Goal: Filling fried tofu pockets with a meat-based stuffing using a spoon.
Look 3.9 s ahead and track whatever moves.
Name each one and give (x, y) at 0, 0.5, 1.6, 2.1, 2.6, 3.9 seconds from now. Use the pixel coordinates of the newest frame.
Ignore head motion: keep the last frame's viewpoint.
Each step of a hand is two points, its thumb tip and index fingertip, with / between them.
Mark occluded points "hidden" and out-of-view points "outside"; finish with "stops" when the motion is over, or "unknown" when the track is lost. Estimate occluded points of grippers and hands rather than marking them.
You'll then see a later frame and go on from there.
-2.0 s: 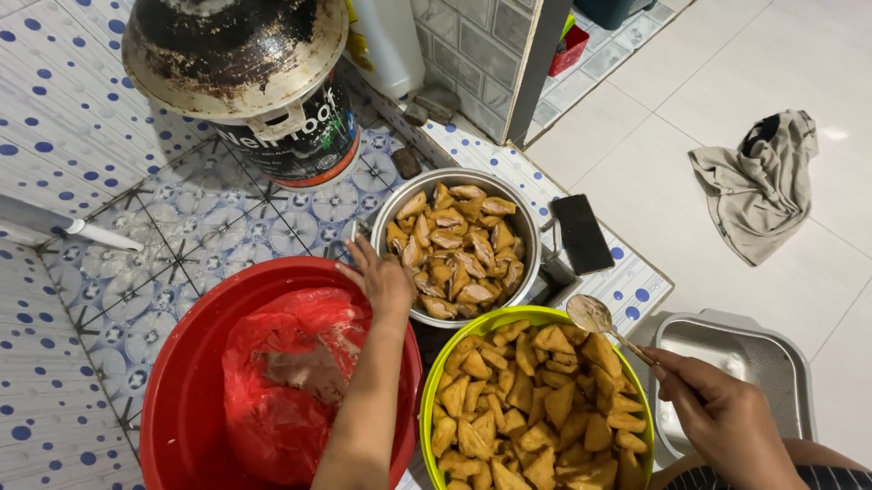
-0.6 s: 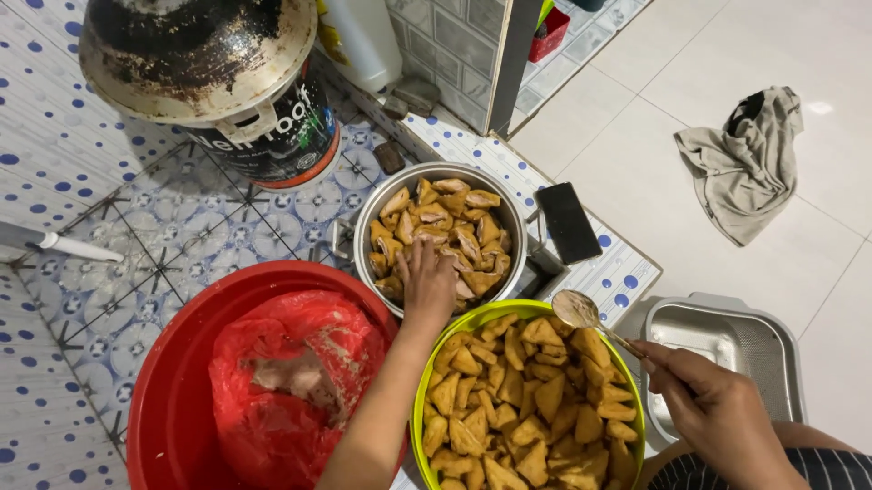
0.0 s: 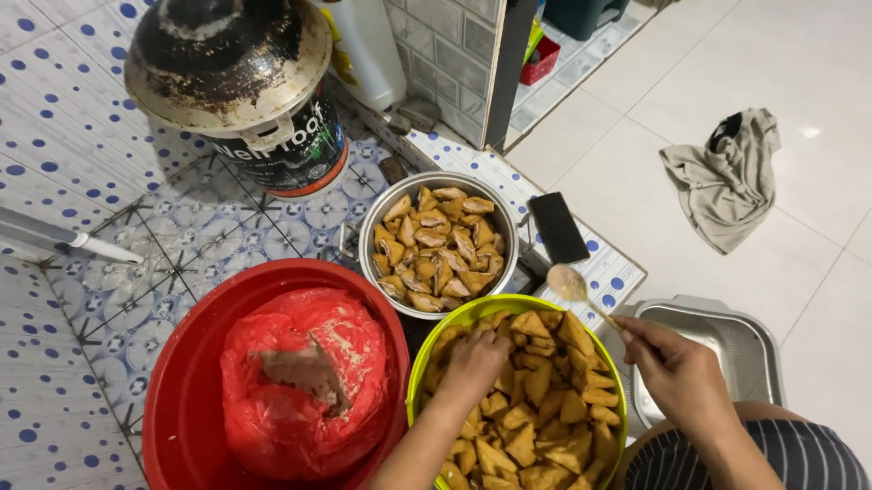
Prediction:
metal spoon: (585, 298) (536, 326) (367, 419) (350, 422) (350, 412) (316, 384)
fried tofu pocket: hidden (444, 393) (375, 454) (363, 456) (364, 441) (305, 435)
left hand: (487, 357)/(505, 321) (448, 398)/(449, 391) (385, 477)/(375, 448) (352, 470)/(359, 436) (364, 449)/(365, 435) (305, 446)/(302, 424)
right hand: (630, 342)/(615, 323) (547, 374)/(542, 358) (380, 464)/(378, 456) (372, 464)/(366, 445) (370, 454)/(371, 437) (372, 388)/(342, 385)

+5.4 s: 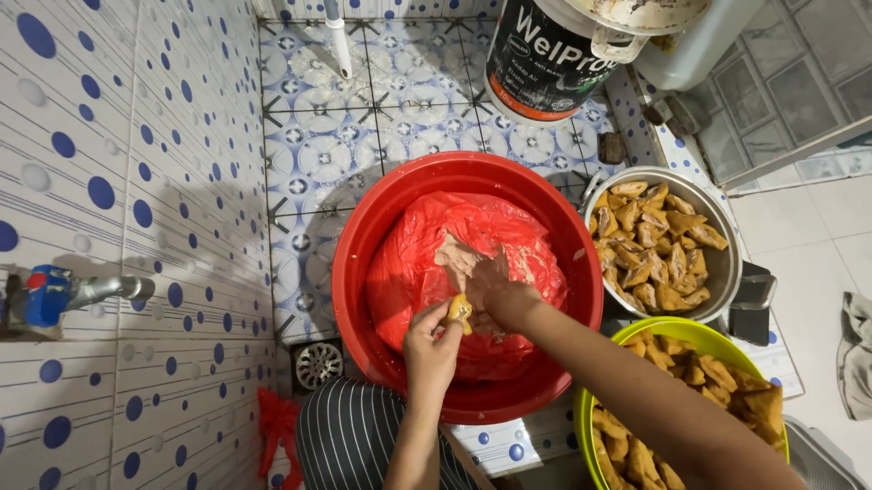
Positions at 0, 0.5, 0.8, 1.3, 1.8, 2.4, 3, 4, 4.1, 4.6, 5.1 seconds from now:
metal spoon: hidden (517, 302) (518, 321) (508, 330) (508, 343) (537, 348) (513, 350) hidden hidden hidden (522, 303)
fried tofu pocket: (461, 312) (460, 309) (475, 316) (478, 319) (480, 326) (474, 314) (480, 322) (450, 306) stops
left hand: (462, 326)/(453, 301) (462, 324)/(448, 304) (469, 322)/(474, 321) (472, 327)/(474, 324) (463, 327)/(469, 321) (474, 325)/(466, 302) (474, 327)/(472, 309) (447, 312)/(442, 293) (447, 311)/(441, 294) (445, 312)/(439, 293) (449, 313)/(447, 295)
right hand: (498, 312)/(497, 309) (559, 316)/(546, 309) (554, 358)/(542, 341) (540, 371)/(532, 344) (561, 385)/(534, 357) (572, 385)/(560, 363) (553, 377)/(534, 360) (495, 295)/(497, 288) (495, 295)/(496, 290) (486, 285)/(483, 283) (565, 330)/(550, 317)

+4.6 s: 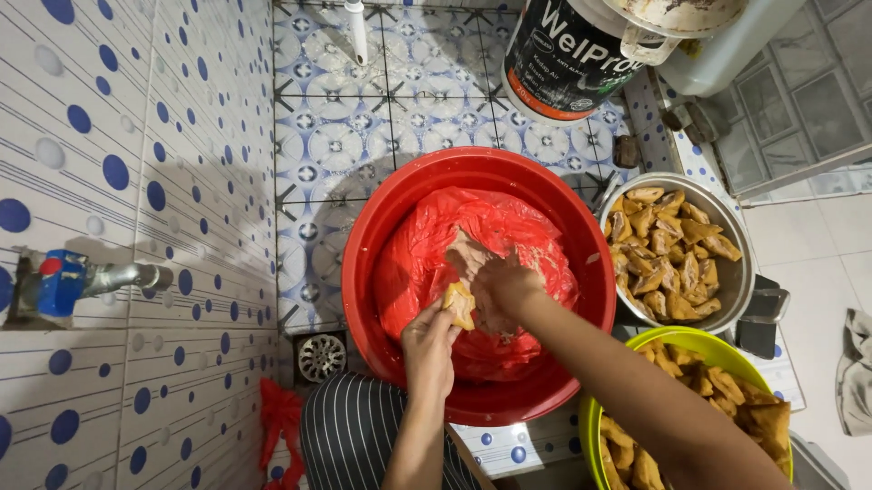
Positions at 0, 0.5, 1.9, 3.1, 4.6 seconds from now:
metal spoon: hidden (536, 307) (535, 348) (529, 354) outside
fried tofu pocket: (459, 305) (466, 307) (487, 323) (504, 322) (515, 337)
left hand: (456, 312)/(450, 292) (461, 313)/(459, 294) (469, 323)/(477, 318) (487, 327)/(484, 322) (505, 326)/(508, 316)
right hand: (496, 286)/(493, 284) (579, 336)/(563, 323) (587, 407)/(564, 366) (564, 388)/(549, 368) outside

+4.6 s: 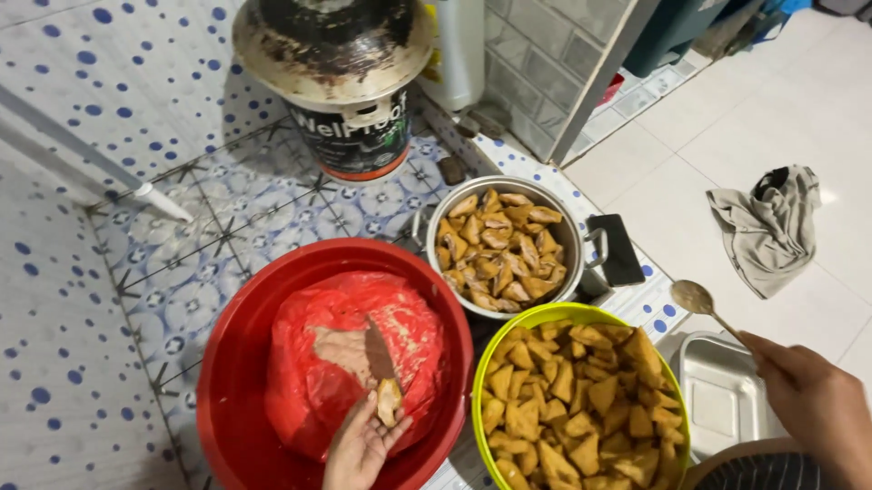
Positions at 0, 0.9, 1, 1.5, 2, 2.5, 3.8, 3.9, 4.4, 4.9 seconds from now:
metal spoon: (713, 314) (722, 343) (723, 349) (757, 309) (767, 298) (636, 359) (391, 399) (385, 396) (342, 373) (378, 373)
fried tofu pocket: (388, 402) (501, 199) (503, 200) (503, 200) hidden hidden hidden hidden hidden hidden
fried tofu pocket: hidden hidden hidden hidden hidden (496, 438) (408, 439) (400, 437) (358, 416) (336, 404)
left hand: (371, 399)/(377, 385) (512, 223)/(520, 202) (509, 219)/(514, 200) (554, 352)/(564, 344) (561, 338)/(571, 337) (502, 452)/(496, 412) (399, 439)/(409, 429) (394, 435)/(400, 425) (354, 421)/(353, 410) (330, 412)/(327, 397)
right hand: (765, 365)/(749, 336) (772, 399)/(756, 360) (783, 400)/(753, 366) (791, 359)/(770, 352) (785, 351)/(762, 343) (633, 409)/(641, 411) (416, 436)/(407, 429) (409, 432)/(401, 423) (365, 408)/(362, 395) (414, 372)/(412, 373)

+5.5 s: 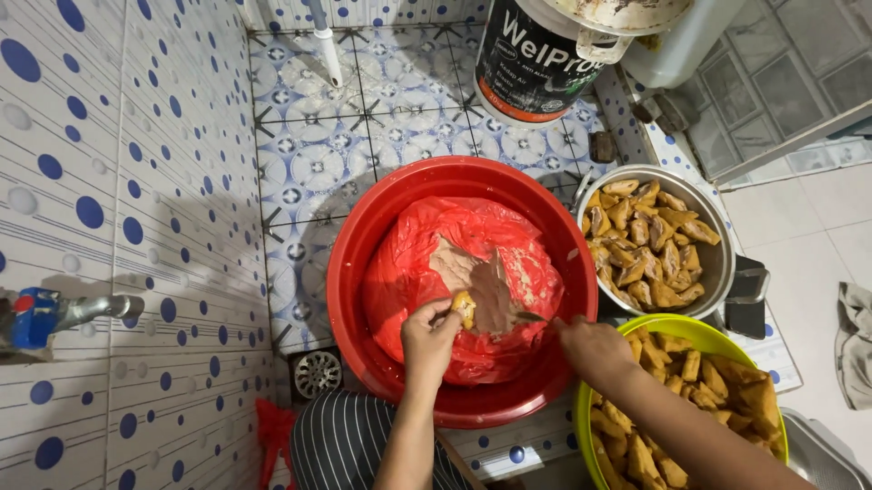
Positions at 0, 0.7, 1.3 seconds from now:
right hand: (579, 341)/(565, 338) (524, 311)/(519, 315) (544, 363)/(537, 359)

